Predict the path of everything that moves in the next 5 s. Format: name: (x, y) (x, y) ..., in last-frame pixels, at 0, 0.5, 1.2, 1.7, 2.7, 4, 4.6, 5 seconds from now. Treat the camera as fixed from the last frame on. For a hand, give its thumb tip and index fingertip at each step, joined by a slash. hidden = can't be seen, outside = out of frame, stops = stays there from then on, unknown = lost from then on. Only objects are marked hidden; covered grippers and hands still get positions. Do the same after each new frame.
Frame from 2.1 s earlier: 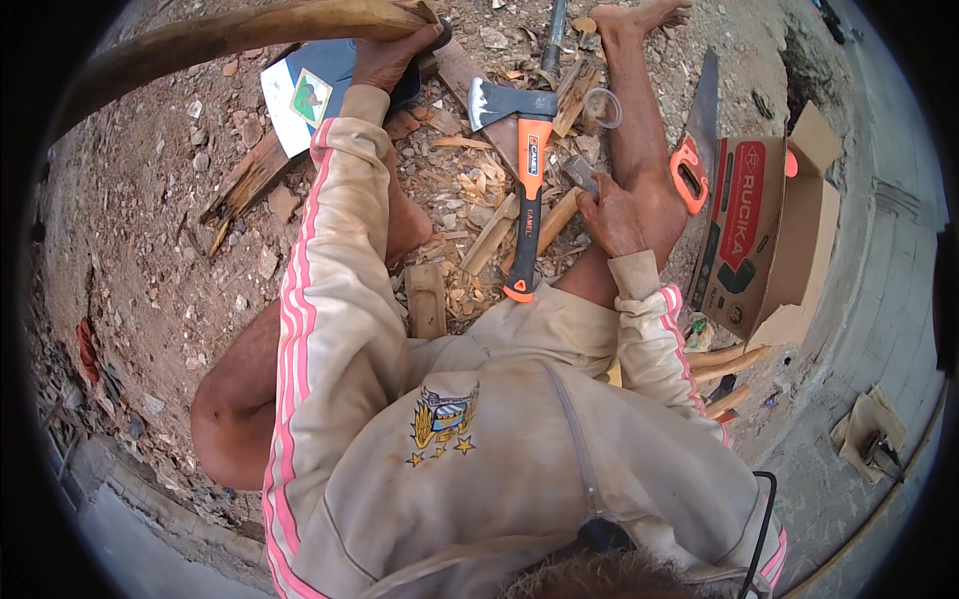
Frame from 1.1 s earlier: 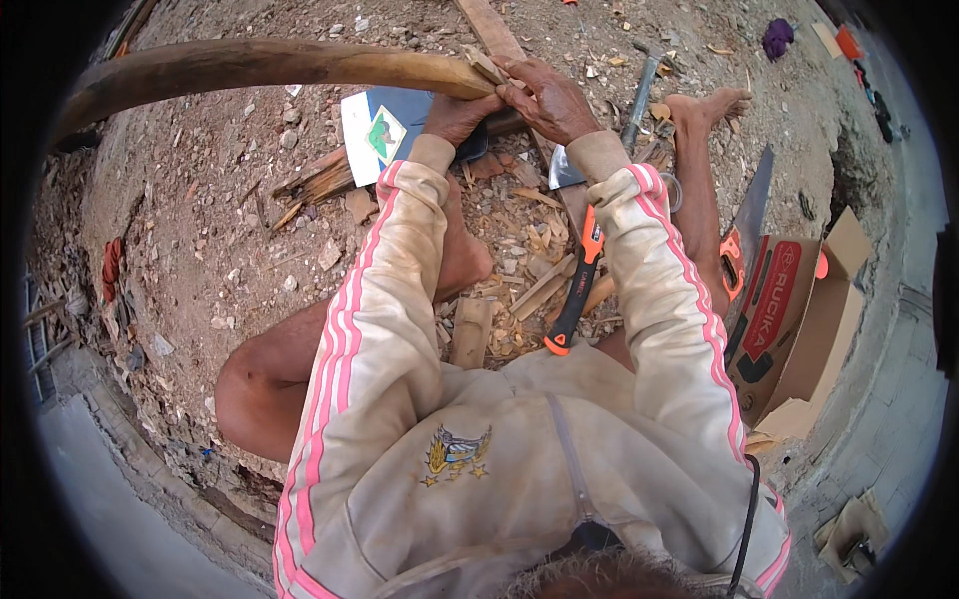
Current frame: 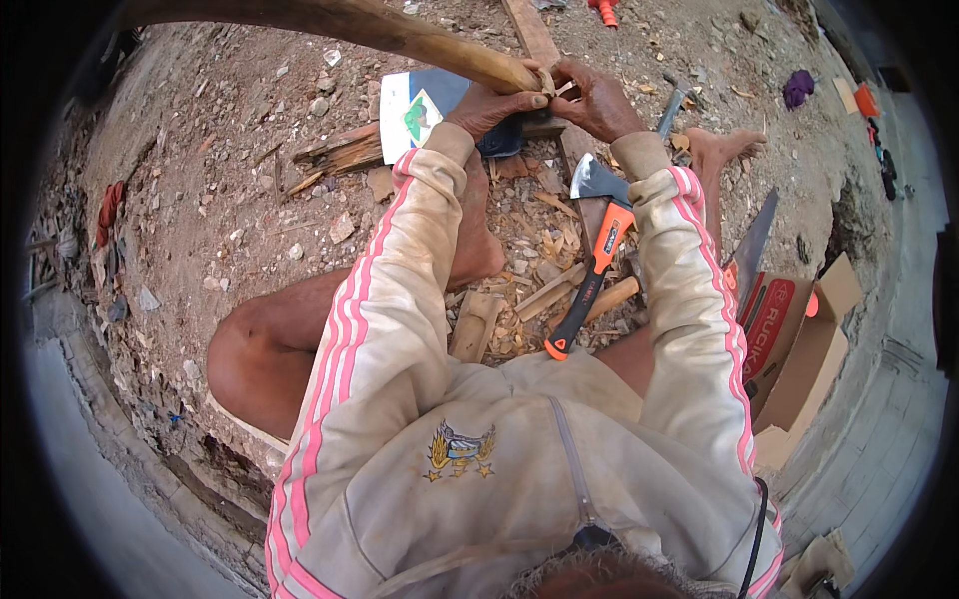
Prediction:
hoe with dark blade and curved wooden handle: (427, 42) (447, 46) (474, 47) (480, 61) (497, 46) (496, 54) (497, 50) (476, 44)
axe with orange and black handle: (605, 247) (605, 247) (605, 247) (604, 252) (583, 59) (577, 58) (628, 110) (626, 118)
small wooden wedge: (544, 78) (546, 83) (541, 78) (541, 76) (554, 71) (549, 74) (566, 76) (555, 82)
left hand: (546, 104)/(539, 65) (548, 103)/(547, 73) (534, 91)/(531, 83) (538, 98)/(534, 84) (556, 93)/(551, 78) (564, 108)/(559, 84) (562, 104)/(554, 85) (556, 106)/(544, 84)
right hand: (548, 104)/(551, 79) (579, 149)/(588, 121) (599, 274)/(609, 273) (594, 277)/(619, 264) (552, 78)/(568, 81) (562, 72)/(573, 88) (629, 135)/(642, 119) (611, 137)/(632, 125)

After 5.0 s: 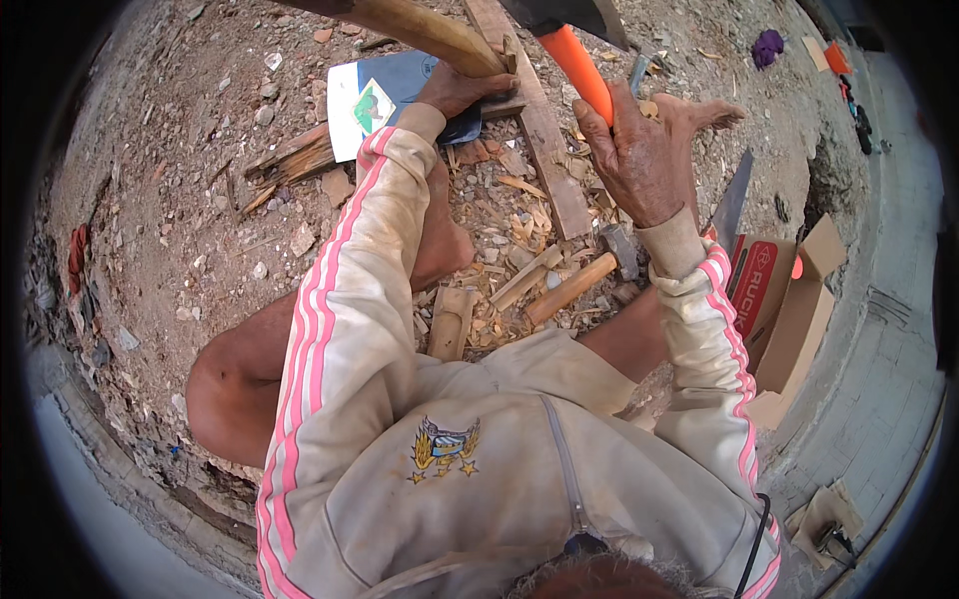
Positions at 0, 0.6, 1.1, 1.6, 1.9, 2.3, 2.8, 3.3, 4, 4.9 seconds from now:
hoe with dark blade and curved wooden handle: (420, 27) (365, 30) (338, 37) (220, 96) (211, 124) (230, 116) (245, 111) (254, 96) (250, 90) (233, 74)
axe with orange and black handle: (592, 93) (588, 211) (609, 213) (541, 162) (547, 139) (506, 70) (491, 69) (499, 66) (462, 101) (512, 130)
small wooden wedge: (509, 57) (501, 62) (449, 42) (204, 95) (198, 106) (218, 98) (237, 85) (255, 65) (256, 58) (354, 23)
left hand: (513, 82)/(499, 60) (501, 117)/(474, 93) (444, 70)/(428, 30) (232, 113)/(214, 89) (224, 155)/(213, 135) (234, 147)/(219, 124) (245, 139)/(228, 121) (252, 124)/(233, 105) (248, 121)/(230, 100) (306, 75)/(288, 50)
right hand: (575, 113)/(597, 97) (579, 206)/(568, 204) (599, 207)/(586, 200) (535, 164)/(512, 153) (538, 145)/(526, 132) (503, 71)/(488, 74) (469, 66)/(453, 76) (481, 65)/(461, 70) (438, 94)/(434, 100) (480, 130)/(476, 135)

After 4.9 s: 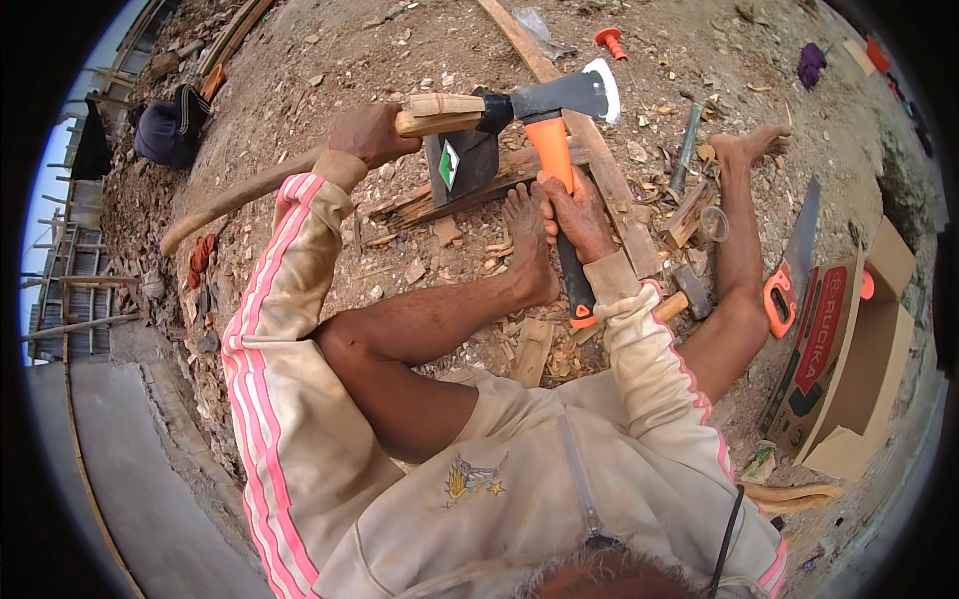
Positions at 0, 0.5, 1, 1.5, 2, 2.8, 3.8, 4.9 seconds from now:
hoe with dark blade and curved wooden handle: (360, 138) (407, 73) (430, 72) (483, 96) (494, 117) (441, 113) (513, 182) (587, 125)
axe with orange and black handle: (559, 177) (619, 294) (598, 314) stops
small wooden wedge: (445, 105) (529, 109) (534, 117) (538, 122) (585, 126) hidden hidden hidden
left hand: (414, 143)/(399, 124) (488, 123)/(480, 101) (515, 122)/(507, 93) (422, 13)/(412, 23) (425, 43)/(416, 48) (503, 119)/(496, 121) (556, 180)/(589, 186) (615, 193)/(582, 113)
right hand: (540, 181)/(542, 186) (605, 297)/(607, 296) (568, 149)/(564, 118) (531, 135)/(531, 104) (574, 120)/(574, 94) (544, 189)/(556, 156) (656, 159)/(670, 126) (792, 150)/(718, 94)

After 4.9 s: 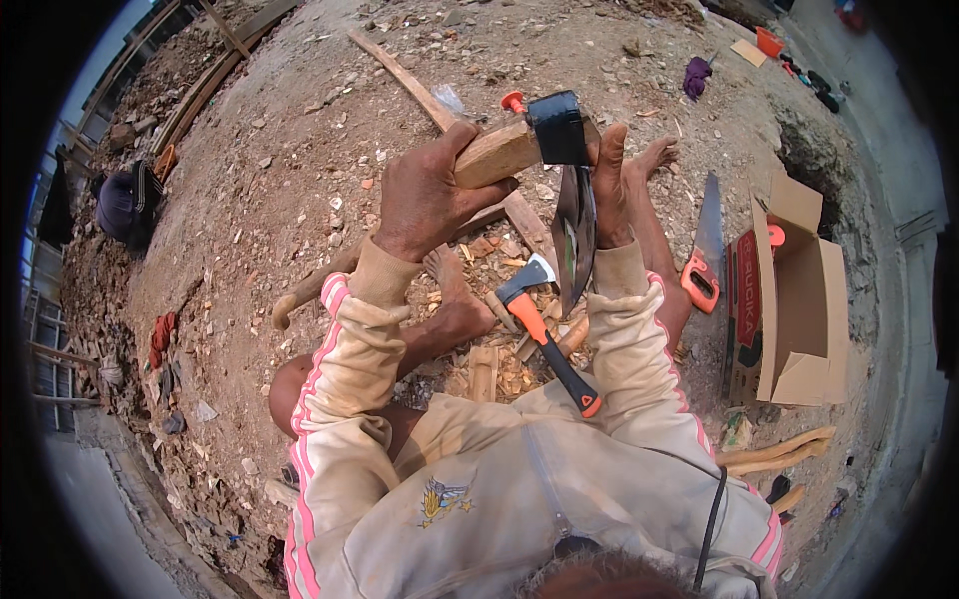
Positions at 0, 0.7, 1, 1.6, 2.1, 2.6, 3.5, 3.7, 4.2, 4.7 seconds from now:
hoe with dark blade and curved wooden handle: (487, 159) (462, 292) (455, 307) (421, 307) (388, 362) (379, 379) (366, 520) (366, 502) (201, 384) (197, 254)
left hand: (511, 196)/(481, 149) (540, 228)/(533, 206) (553, 240)/(542, 220) (424, 295)/(437, 264) (366, 360)/(370, 305) (371, 402)/(346, 328) (368, 478)/(337, 406) (342, 470)/(318, 406) (143, 399)/(129, 379) (190, 261)/(185, 253)
right hand: (637, 135)/(585, 119) (571, 160)/(522, 163) (558, 181)/(511, 188) (504, 272)/(477, 256) (443, 336)/(434, 276) (429, 343)/(406, 282) (412, 478)/(331, 355) (409, 465)/(333, 338) (527, 296)/(529, 277) (540, 358)/(544, 344)

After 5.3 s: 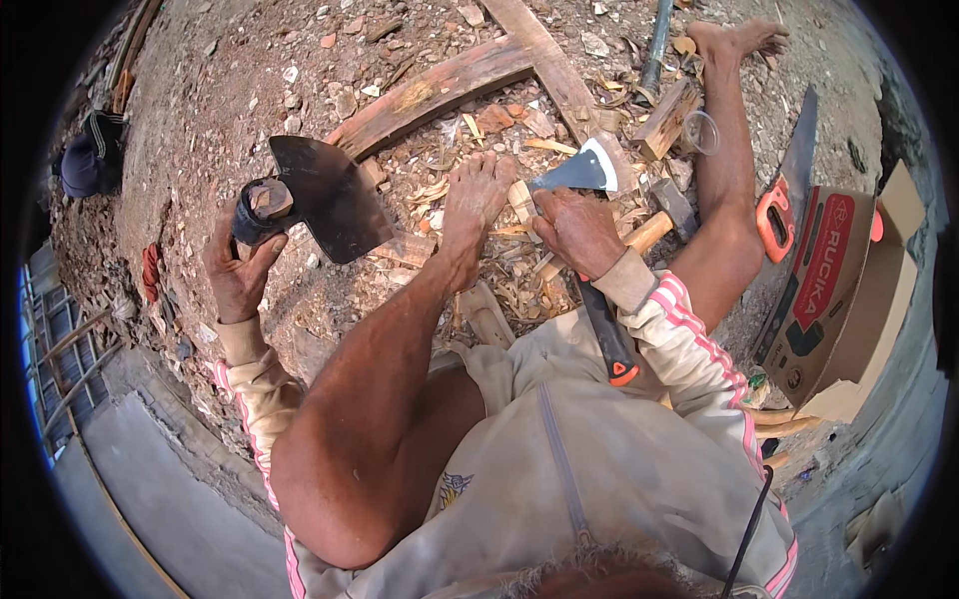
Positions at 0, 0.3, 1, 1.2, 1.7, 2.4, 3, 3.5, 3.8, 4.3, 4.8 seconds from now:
hoe with dark blade and curved wooden handle: (277, 207) (322, 188) (337, 143) (342, 134) (335, 143) (341, 141) (348, 131) (349, 124) (348, 125) (351, 121) (356, 115)
axe with orange and black handle: (584, 267) (579, 253) (574, 252) (574, 252) (574, 252) (574, 252) (574, 252) (574, 252) (574, 252) (614, 155) (621, 125)
left hand: (281, 235)/(251, 199) (326, 216)/(298, 179) (339, 162)/(323, 129) (339, 156)/(325, 123) (327, 168)/(315, 132) (332, 163)/(318, 133) (341, 150)/(328, 120) (353, 141)/(340, 119) (352, 143)/(332, 118) (358, 142)/(336, 113) (361, 142)/(335, 111)
right hand: (539, 220)/(551, 208) (547, 189)/(558, 179) (624, 153)/(631, 151) (599, 168)/(615, 184) (647, 145)/(655, 163) (608, 95)/(611, 94) (644, 151)/(643, 151) (613, 207)/(614, 205) (581, 246)/(592, 239) (600, 168)/(609, 149) (602, 205)/(604, 199)

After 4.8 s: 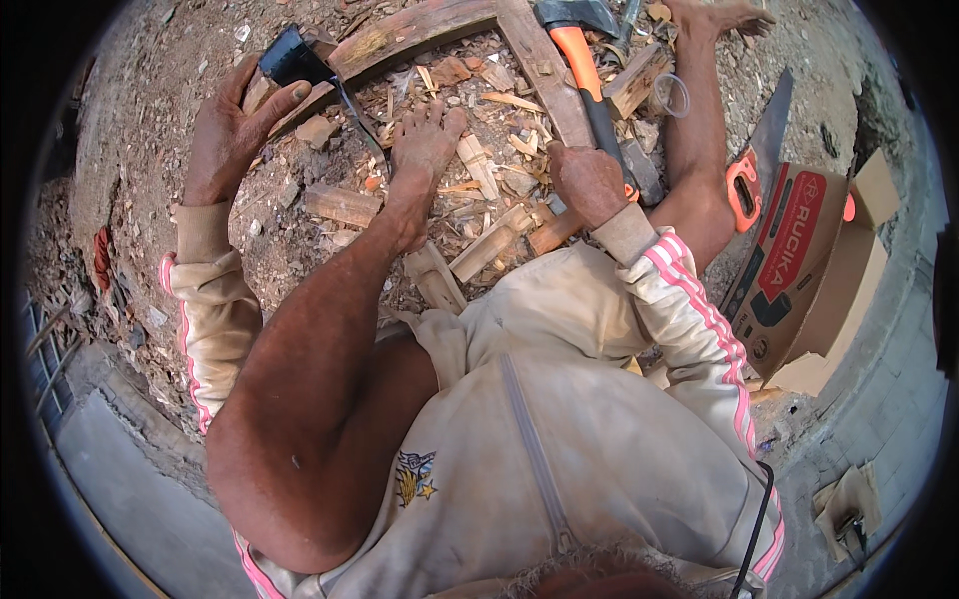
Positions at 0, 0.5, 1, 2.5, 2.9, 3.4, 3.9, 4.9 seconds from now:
hoe with dark blade and curved wooden handle: (300, 66) (283, 78) (280, 78) (289, 77) (285, 78) (288, 82) (290, 78) (282, 84)
axe with orange and black handle: (587, 84) (587, 84) (587, 84) (587, 84) (587, 75) outside stops
left hand: (302, 92)/(278, 63) (292, 106)/(273, 80) (287, 98)/(273, 71) (287, 96)/(273, 72) (285, 100)/(268, 70) (286, 101)/(272, 70) (290, 96)/(277, 66) (282, 107)/(268, 77)
right hand: (560, 163)/(561, 158) (556, 176)/(556, 162) (578, 118)/(570, 116) (596, 153)/(622, 140) (604, 148)/(618, 132) (567, 37)/(582, 30) (629, 10)/(628, 6) (570, 43)/(564, 39)

